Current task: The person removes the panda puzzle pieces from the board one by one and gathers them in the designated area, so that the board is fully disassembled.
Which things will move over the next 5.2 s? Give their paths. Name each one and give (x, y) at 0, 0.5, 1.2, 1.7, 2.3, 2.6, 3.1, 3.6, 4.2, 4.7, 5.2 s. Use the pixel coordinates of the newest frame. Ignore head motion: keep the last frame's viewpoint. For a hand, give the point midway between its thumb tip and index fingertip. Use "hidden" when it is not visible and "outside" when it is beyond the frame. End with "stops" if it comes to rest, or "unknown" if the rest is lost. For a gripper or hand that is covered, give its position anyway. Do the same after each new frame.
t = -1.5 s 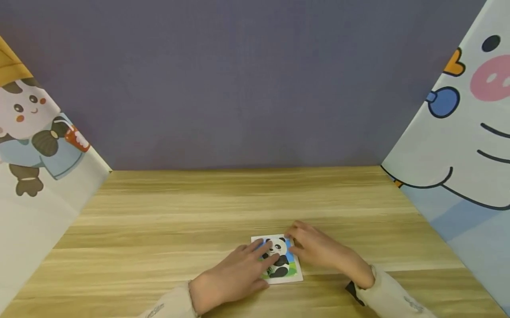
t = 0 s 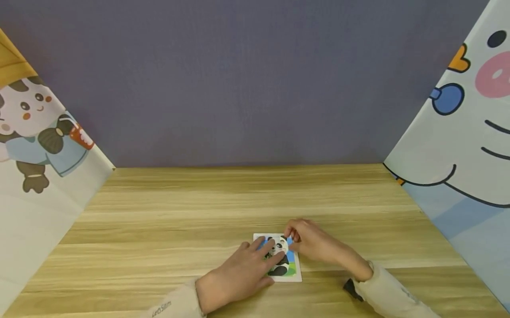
puzzle piece with panda ear and blue sky: (288, 241) (284, 239) (302, 230) (325, 219) (347, 216) (352, 223) (354, 226) (353, 228) hidden hidden (353, 229)
left hand: (283, 272) (282, 271) (272, 269) stops
right hand: (291, 245) (286, 242) (306, 230) (330, 219) (351, 217) (356, 224) (358, 228) (359, 227) (345, 223) (313, 223) (282, 237)

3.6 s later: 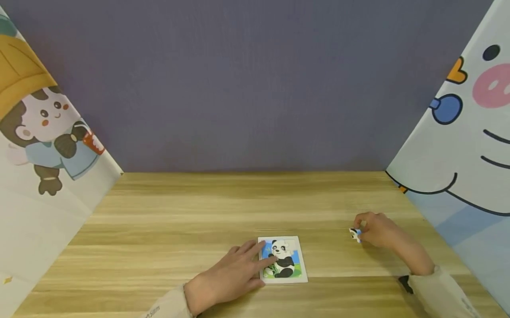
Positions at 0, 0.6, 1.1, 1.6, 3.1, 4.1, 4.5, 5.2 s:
puzzle piece with panda eyes: (279, 246) (279, 246) (279, 246) (279, 246) (278, 242) (298, 227) (316, 222) (328, 226)
right hand: (362, 234) (347, 229) (316, 229) (285, 242) (283, 244) (306, 227) (323, 222) (335, 225)

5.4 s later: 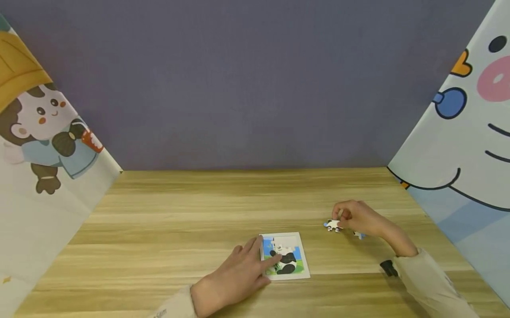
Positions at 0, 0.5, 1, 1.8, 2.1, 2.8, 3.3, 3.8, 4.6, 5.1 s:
blue sky corner puzzle piece: (268, 243) (268, 243) (268, 243) (268, 243) (268, 243) (268, 243) (268, 243) (269, 242) (271, 241) (288, 229)
right hand: (340, 225) (338, 229) (335, 226) (307, 228) (292, 228) (270, 240) (274, 242) (275, 242) (274, 240) (291, 230)

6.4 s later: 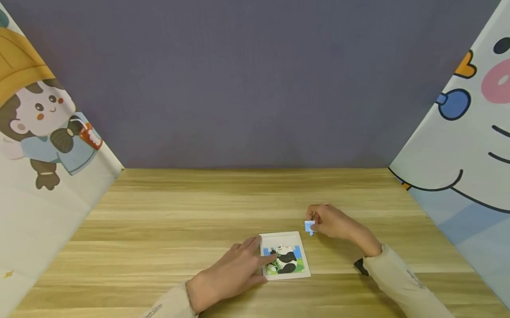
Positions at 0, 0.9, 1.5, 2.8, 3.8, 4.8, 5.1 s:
puzzle piece with panda shoulder and blue edge: (296, 253) (296, 253) (296, 253) (296, 253) (295, 255) (308, 248) (324, 248)
left hand: (275, 272) (273, 271) (282, 275) (282, 276) stops
right hand: (313, 227) (308, 222) (293, 245) (293, 255) (295, 252) (312, 248) (328, 248)

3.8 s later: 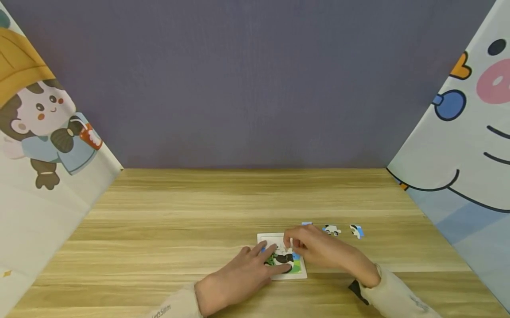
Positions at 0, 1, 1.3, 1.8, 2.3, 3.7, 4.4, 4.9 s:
puzzle piece with panda shoulder and blue edge: (293, 254) (306, 246) (322, 247) (351, 243) (363, 252) (366, 257) stops
left hand: (285, 278) (283, 276) (284, 277) (285, 279) (284, 278) (282, 276) (273, 277) (273, 277)
right hand: (293, 251) (310, 246) (326, 247) (352, 241) (364, 248) (366, 254) (329, 239) (298, 233)

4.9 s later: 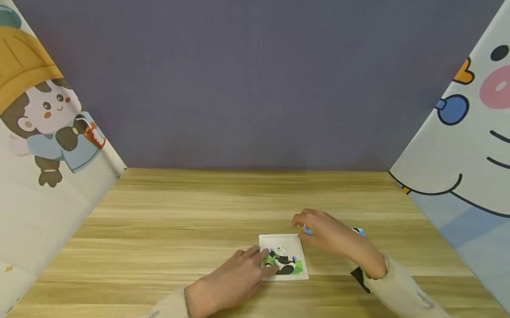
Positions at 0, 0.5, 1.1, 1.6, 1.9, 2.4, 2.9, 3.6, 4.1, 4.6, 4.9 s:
puzzle piece with panda mouth and chest: (283, 255) (283, 255) (281, 254) (282, 255) (282, 254) (283, 253) (285, 239) (297, 237) (314, 238) (331, 233) (334, 238)
left hand: (273, 279) (273, 279) (273, 281) (274, 283) (274, 283) (284, 290) stops
right hand: (299, 234) (282, 250) (283, 255) (283, 257) (284, 257) (284, 257) (284, 240) (297, 237) (314, 237) (334, 231) (336, 239)

